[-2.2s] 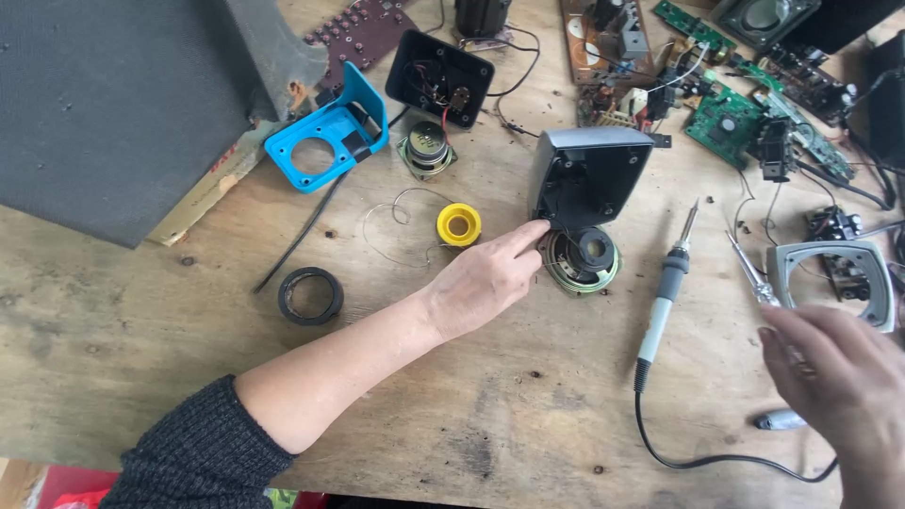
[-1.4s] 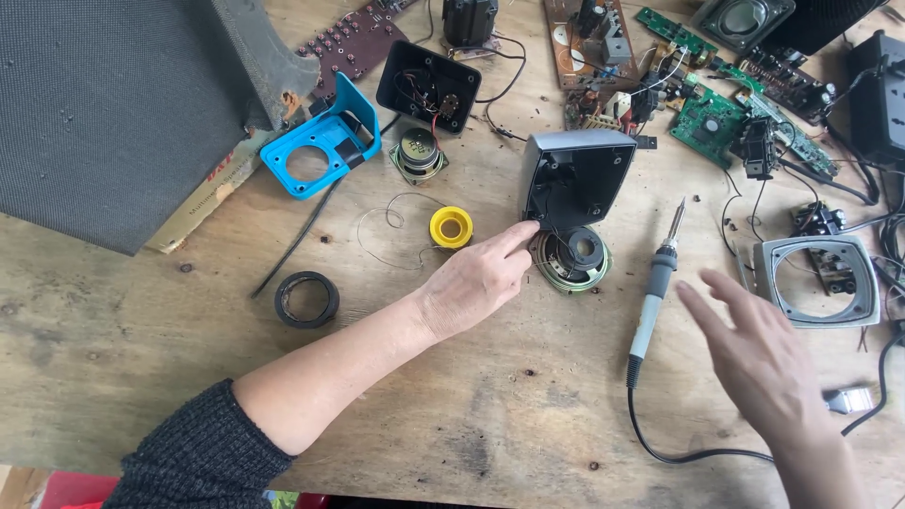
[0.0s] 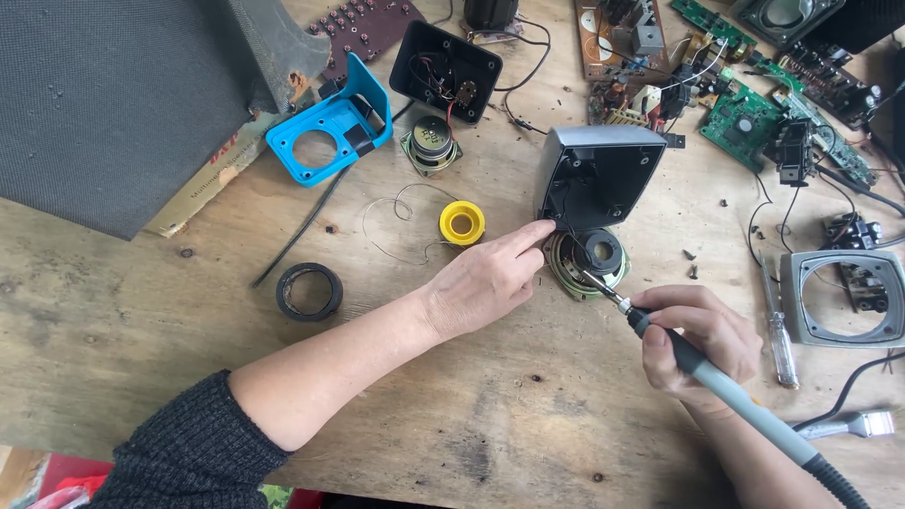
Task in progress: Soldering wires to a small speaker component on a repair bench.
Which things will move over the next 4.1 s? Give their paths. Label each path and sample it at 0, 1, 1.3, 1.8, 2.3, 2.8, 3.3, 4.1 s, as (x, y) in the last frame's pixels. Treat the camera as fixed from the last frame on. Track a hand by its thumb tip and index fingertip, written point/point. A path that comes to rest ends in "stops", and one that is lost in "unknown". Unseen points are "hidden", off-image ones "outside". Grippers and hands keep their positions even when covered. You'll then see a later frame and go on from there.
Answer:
grey soldering iron: (707, 372) (647, 399) (631, 412) (664, 409) (665, 407) (692, 389) (672, 396) (804, 309)
round green-rimmed speaker driver: (588, 262) (588, 262) (588, 262) (588, 262) (588, 262) (603, 251) stops
left hand: (517, 264)/(535, 260) (529, 264)/(527, 268) (523, 260)/(540, 255) (524, 260)/(534, 261) (531, 261)/(537, 269) (537, 266)/(539, 275) (543, 261)/(552, 262) (557, 275)/(555, 281)
right hand: (654, 323)/(659, 323) (606, 343)/(602, 340) (601, 367)/(602, 355) (639, 369)/(637, 360) (635, 362)/(636, 357) (661, 337)/(659, 337) (639, 356)/(643, 344) (764, 271)/(742, 288)

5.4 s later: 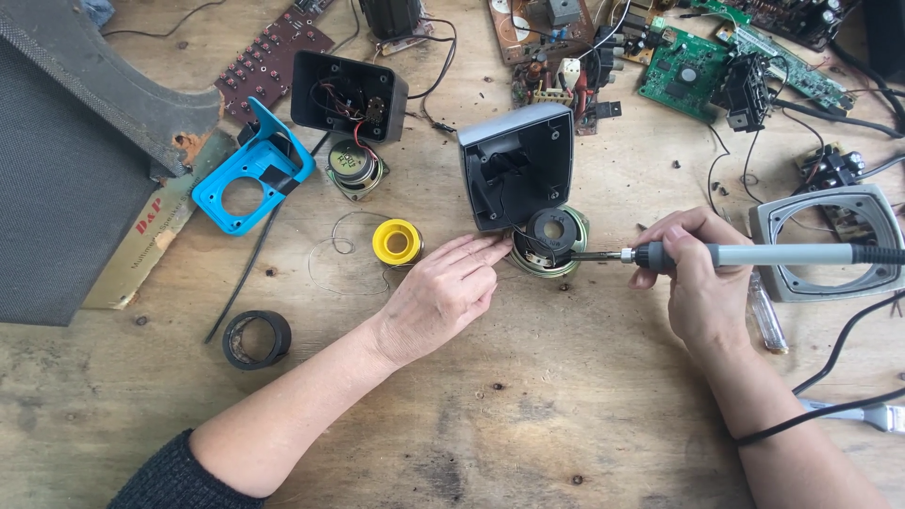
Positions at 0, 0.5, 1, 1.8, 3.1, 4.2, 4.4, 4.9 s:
grey soldering iron: (728, 254) (730, 252) (727, 250) (695, 337) (696, 349) (702, 352) (658, 359) (633, 362)
left hand: (489, 278)/(488, 284) (489, 278)/(490, 283) (489, 278)/(488, 284) (476, 261)/(477, 274) (469, 262)/(474, 277) (468, 262)/(473, 281) (460, 262)/(468, 284) (458, 259)/(468, 280)
right hand: (670, 236)/(658, 253) (676, 236)/(662, 251) (668, 230)/(663, 249) (639, 296)/(632, 305) (624, 302)/(628, 307) (653, 313)/(652, 315) (602, 319)/(606, 313) (578, 320)/(585, 309)

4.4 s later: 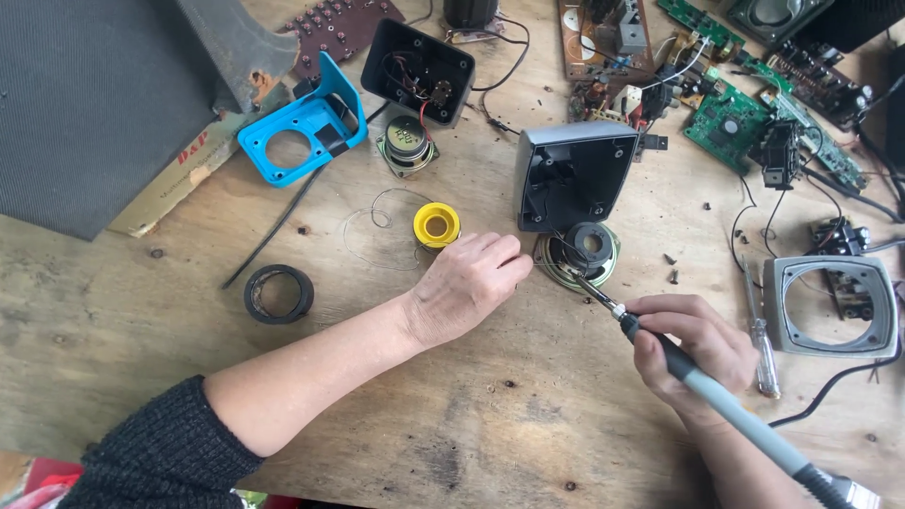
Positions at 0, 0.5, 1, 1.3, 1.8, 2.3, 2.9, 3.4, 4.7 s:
grey soldering iron: (693, 376) (665, 376) (668, 377) (662, 385) stops
right hand: (642, 330)/(644, 325) (614, 328)/(623, 318) (615, 329)/(624, 317) (611, 339)/(621, 327) (610, 334)/(620, 322) (613, 330)/(620, 319) stops

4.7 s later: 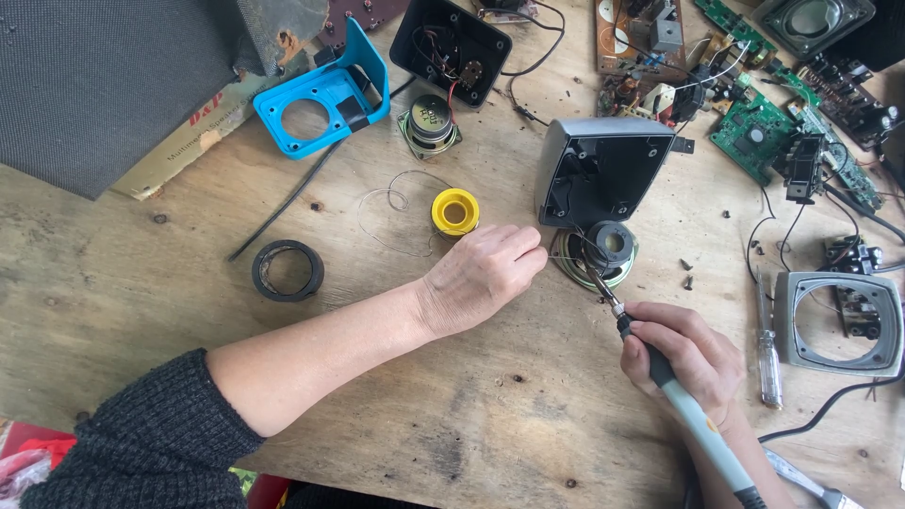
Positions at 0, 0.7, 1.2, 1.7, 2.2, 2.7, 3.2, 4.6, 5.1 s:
left hand: (520, 247)/(521, 270) (519, 245)/(520, 270) (525, 243)/(530, 265) (525, 243)/(530, 265) (531, 245)/(530, 270) (533, 247)/(536, 268) (534, 246)/(534, 268) (537, 250)/(543, 265) (537, 252)/(543, 266)

